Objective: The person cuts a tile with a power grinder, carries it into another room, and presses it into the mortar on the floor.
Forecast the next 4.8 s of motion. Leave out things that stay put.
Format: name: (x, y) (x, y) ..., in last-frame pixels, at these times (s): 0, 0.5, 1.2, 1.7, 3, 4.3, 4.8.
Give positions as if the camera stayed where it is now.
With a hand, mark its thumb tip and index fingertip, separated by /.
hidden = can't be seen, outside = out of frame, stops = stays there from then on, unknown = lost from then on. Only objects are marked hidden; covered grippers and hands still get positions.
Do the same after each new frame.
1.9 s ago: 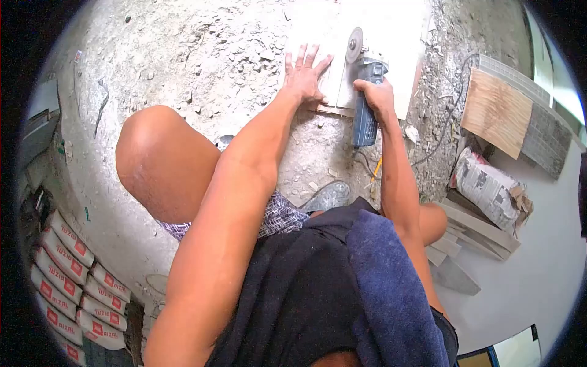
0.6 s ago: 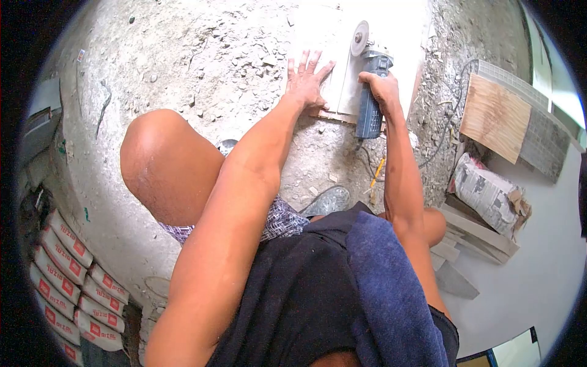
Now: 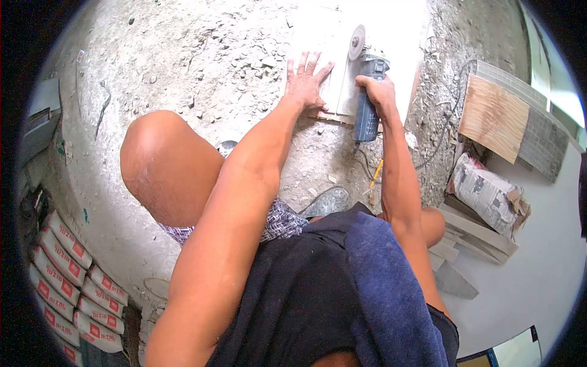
blue angle grinder: (370, 86) (371, 79) (374, 79) (373, 72) (376, 61) stops
right hand: (358, 82)/(370, 80) (360, 75)/(371, 74) (361, 73)/(371, 73) (364, 67)/(372, 67) (365, 53)/(370, 59) stops

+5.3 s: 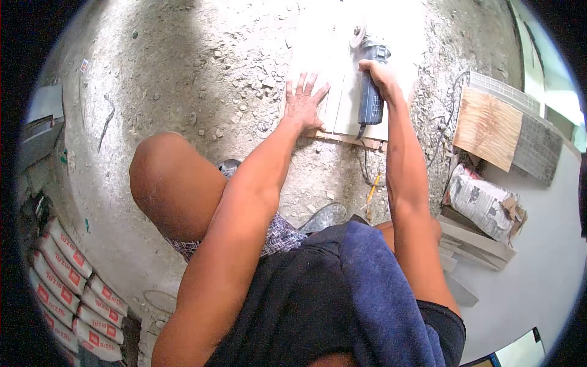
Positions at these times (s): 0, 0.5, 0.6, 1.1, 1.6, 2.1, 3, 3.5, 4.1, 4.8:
blue angle grinder: (372, 73) (375, 71) (375, 71) (374, 70) (375, 64) (375, 59) (375, 53) (374, 59) (374, 50) (374, 51)
right hand: (359, 66)/(362, 72) (363, 64)/(366, 69) (363, 65)/(366, 70) (363, 65)/(366, 70) (363, 58)/(368, 64) (364, 51)/(367, 56) (364, 45)/(368, 50) (362, 53)/(367, 59) (363, 43)/(368, 47) (363, 44)/(368, 51)

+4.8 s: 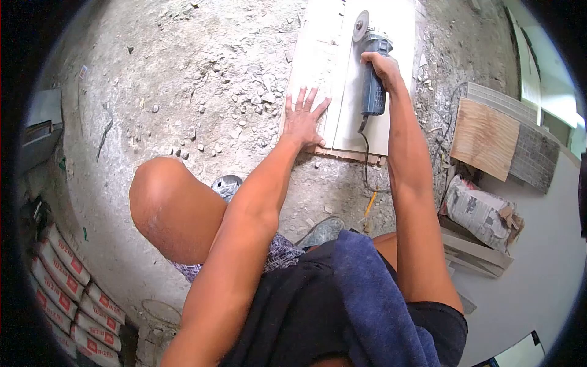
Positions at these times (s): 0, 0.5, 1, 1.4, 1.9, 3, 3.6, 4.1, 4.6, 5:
blue angle grinder: (374, 66) (377, 56) (375, 61) (377, 58) (376, 56) (378, 44) (378, 48) (378, 47) (377, 48) (377, 44)
right hand: (363, 59)/(368, 65) (365, 49)/(369, 54) (364, 51)/(367, 59) (364, 51)/(368, 55) (365, 49)/(369, 54) (367, 37)/(370, 42) (366, 41)/(369, 46) (367, 40)/(370, 46) (368, 39)/(375, 47) (368, 36)/(372, 44)

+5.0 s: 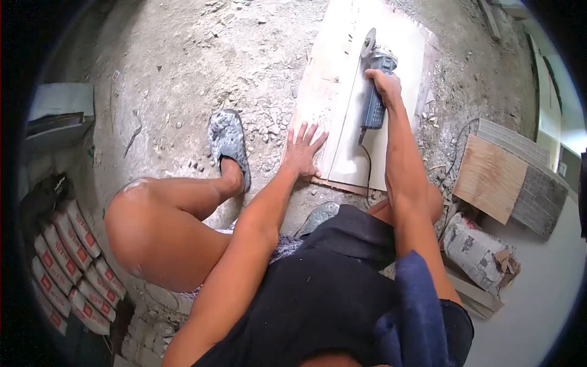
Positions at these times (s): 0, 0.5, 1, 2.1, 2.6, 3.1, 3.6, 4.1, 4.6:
blue angle grinder: (377, 83) (377, 84) (378, 82) (379, 77) (381, 72) (380, 72) (381, 62) (381, 70) (381, 67)
right hand: (367, 75)/(374, 82) (368, 76)/(374, 82) (370, 74)/(375, 79) (370, 70)/(376, 74) (371, 66)/(377, 70) (370, 64)/(376, 70) (373, 55)/(377, 61) (371, 61)/(376, 67) (371, 60)/(378, 67)

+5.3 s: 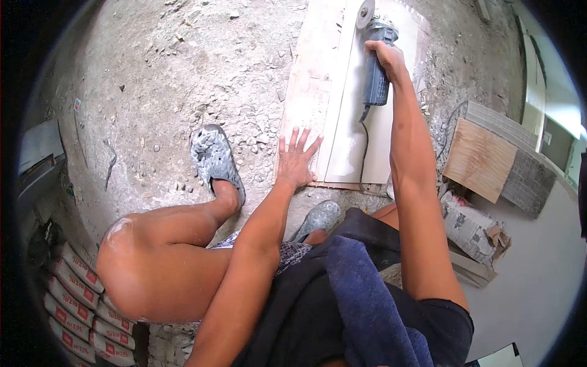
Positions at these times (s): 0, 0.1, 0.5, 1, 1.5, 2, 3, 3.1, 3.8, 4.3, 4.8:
blue angle grinder: (378, 54) (378, 57) (375, 59) (377, 56) (381, 46) (379, 53) (380, 49) (379, 49) (382, 38) (383, 39) (385, 32)
right hand: (367, 47)/(372, 53) (367, 50)/(372, 56) (365, 52)/(370, 57) (366, 49)/(370, 55) (370, 39)/(374, 44) (368, 45)/(372, 51) (369, 42)/(373, 48) (369, 42)/(373, 48) (371, 31)/(375, 36) (372, 31)/(375, 37) (373, 24)/(377, 29)

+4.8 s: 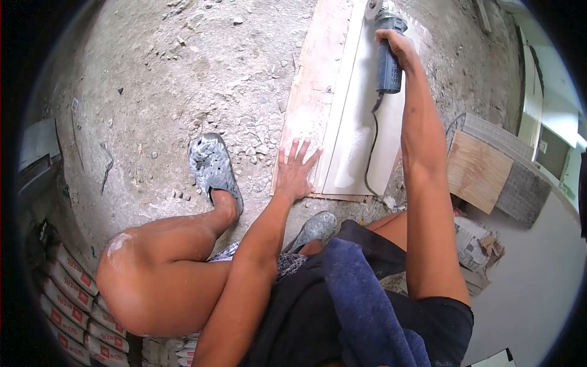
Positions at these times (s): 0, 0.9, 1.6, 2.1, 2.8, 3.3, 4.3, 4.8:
blue angle grinder: (389, 45) (385, 46) (460, 138) (463, 171) (469, 166) (467, 186) (466, 175) (476, 160)
large white tile: (370, 101) (370, 101) (370, 101) (370, 101) (370, 101) (356, 117) (346, 91) (343, 99)
narrow white tile strip: hidden hidden (333, 113) (325, 131) (297, 90) stops
left hand: (313, 191)/(321, 150) (313, 192)/(320, 150) (311, 191)/(317, 149) (331, 141)/(312, 111) (332, 171)/(316, 149) (324, 194)/(324, 196) (300, 163)/(299, 160) (285, 227)/(277, 214)
right hand: (377, 37)/(381, 42) (374, 39)/(378, 44) (456, 129)/(452, 132) (472, 162)/(466, 156) (474, 159)/(469, 156) (476, 178)/(471, 176) (475, 168)/(470, 165) (474, 157)/(476, 150)

